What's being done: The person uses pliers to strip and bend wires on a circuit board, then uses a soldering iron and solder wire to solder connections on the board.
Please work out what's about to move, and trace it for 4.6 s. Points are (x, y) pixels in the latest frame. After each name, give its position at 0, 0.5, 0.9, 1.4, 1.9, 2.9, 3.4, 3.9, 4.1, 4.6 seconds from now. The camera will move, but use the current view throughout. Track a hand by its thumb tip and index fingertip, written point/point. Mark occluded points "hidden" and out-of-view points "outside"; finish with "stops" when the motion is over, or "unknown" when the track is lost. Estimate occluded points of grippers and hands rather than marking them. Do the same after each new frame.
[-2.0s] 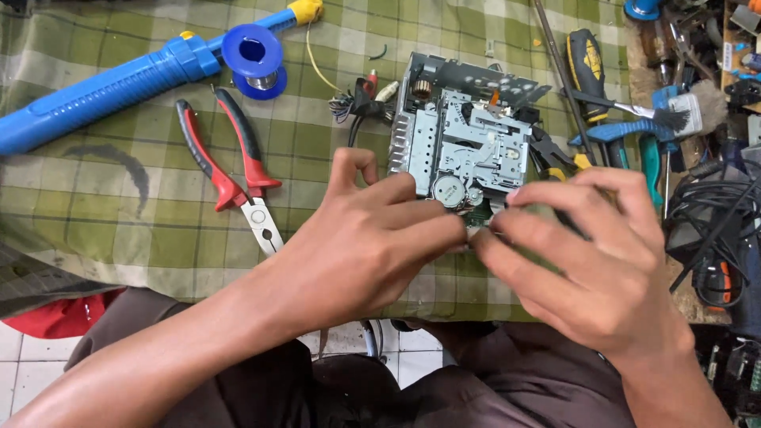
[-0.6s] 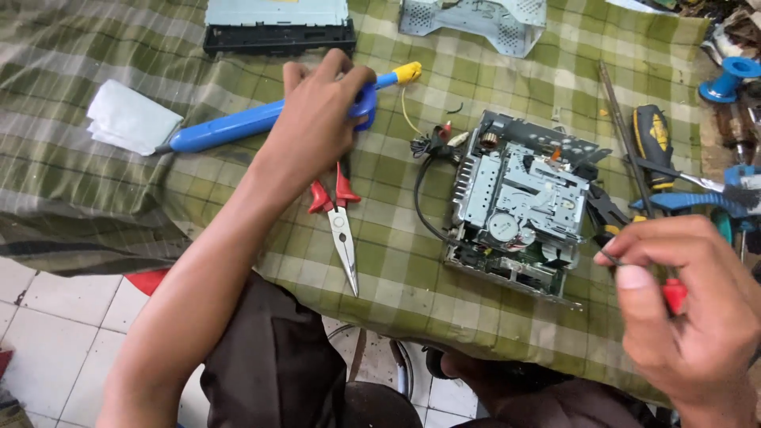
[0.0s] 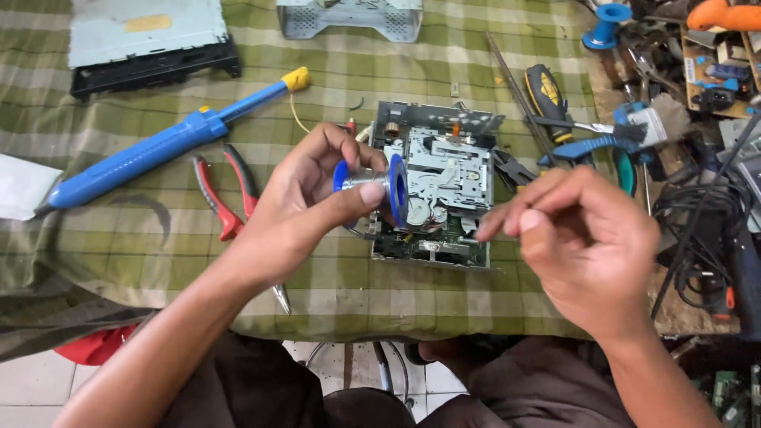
blue solder wire spool: (371, 190) (400, 238) (395, 247) (434, 158) stops
orange-handled soldering iron: (711, 14) (711, 14) (711, 14) (711, 14) (711, 14) (715, 16) outside (713, 170) (662, 221) (614, 227)
left hand: (377, 190)/(352, 169) (393, 221)/(399, 226) (384, 208)/(378, 230) (338, 186)/(355, 154) (385, 237)/(397, 202) (404, 232)/(405, 221) (406, 229)/(404, 223) (419, 226)/(419, 222) (420, 224)/(419, 218) (419, 224)/(419, 215)
right hand: (521, 218)/(524, 232) (449, 241)/(457, 249) (416, 240)/(429, 248) (447, 153)/(454, 159) (425, 194)/(434, 194) (751, 12)/outside outside outside/(728, 230) (750, 237)/(723, 218) (683, 238)/(686, 216)

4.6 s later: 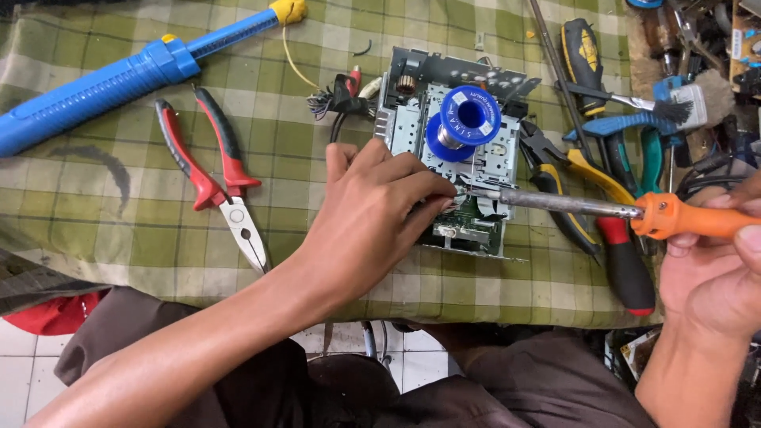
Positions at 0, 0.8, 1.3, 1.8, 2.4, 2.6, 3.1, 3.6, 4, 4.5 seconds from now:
right hand: (742, 237)/(743, 211) (758, 231)/(721, 211) (757, 229)/(717, 212) (750, 227)/(703, 227) (749, 223)/(711, 214) (747, 222)/(710, 210) (753, 220)/(715, 208) (753, 218)/(712, 212) (748, 217)/(711, 208) (747, 217)/(710, 212)

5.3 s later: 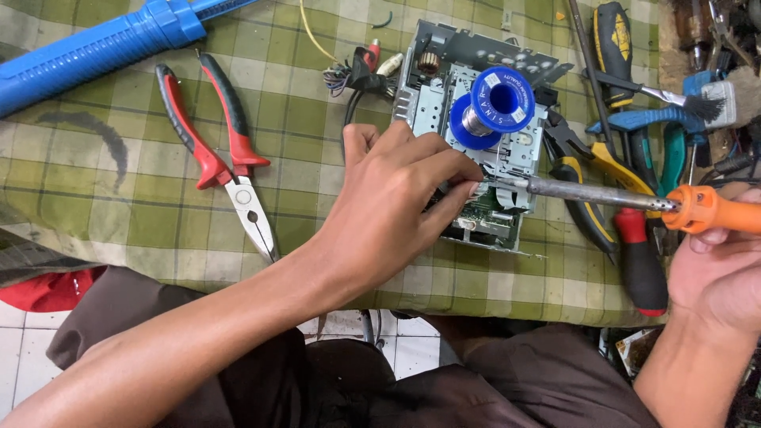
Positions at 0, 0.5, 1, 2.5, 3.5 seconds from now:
left hand: (471, 184)/(472, 178) (470, 184)/(472, 178) (473, 186)/(472, 176) (471, 187)/(472, 177) (474, 191)/(477, 139)

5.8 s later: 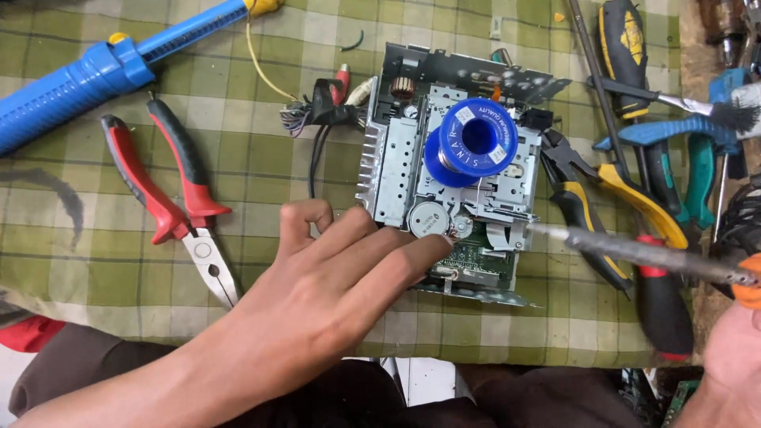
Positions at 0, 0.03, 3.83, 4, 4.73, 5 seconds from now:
orange-handled soldering iron: (740, 278) (739, 283) hidden hidden hidden (524, 426)
open metal car stereo chassis: (455, 174) (455, 174) (455, 174) (455, 174) (413, 181) (419, 188)
left hand: (367, 250)/(437, 241) (368, 249)/(438, 240) (310, 272)/(310, 226) (286, 220)/(285, 181) (118, 237)/(227, 147) (251, 255)/(237, 214)
right hand: (750, 291)/(748, 300) (750, 291)/(748, 300) (686, 388)/(706, 382) unknown

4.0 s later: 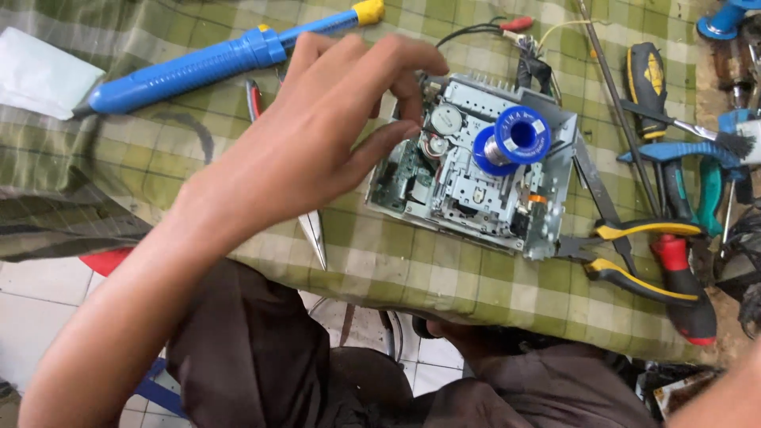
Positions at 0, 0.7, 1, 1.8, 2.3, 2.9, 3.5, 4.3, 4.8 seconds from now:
orange-handled soldering iron: hidden hidden (550, 334) (503, 301) (485, 294) (474, 286) (469, 278) (469, 274) (466, 263)
left hand: (415, 127)/(437, 87) (284, 141)/(377, 83) (369, 166)/(374, 128) (367, 77)/(472, 54) (384, 92)/(408, 104) (380, 107)/(386, 123) (395, 109)/(390, 128) (396, 97)/(406, 115) (395, 80)/(421, 102)

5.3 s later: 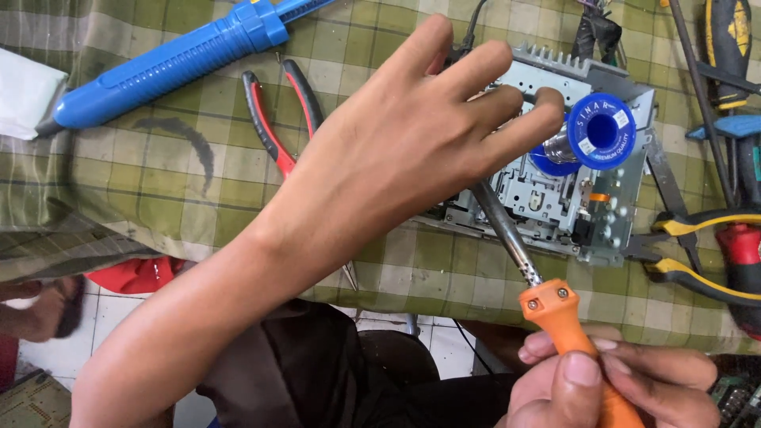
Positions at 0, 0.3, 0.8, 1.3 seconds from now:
orange-handled soldering iron: (548, 298) (544, 293) (533, 288) (536, 291)
left hand: (467, 89)/(520, 107) (461, 96)/(520, 106) (467, 97)/(513, 112) (483, 110)/(528, 116)
right hand: (595, 360)/(618, 372) (592, 353)/(607, 370) (581, 348)/(594, 361) (581, 351)/(597, 365)

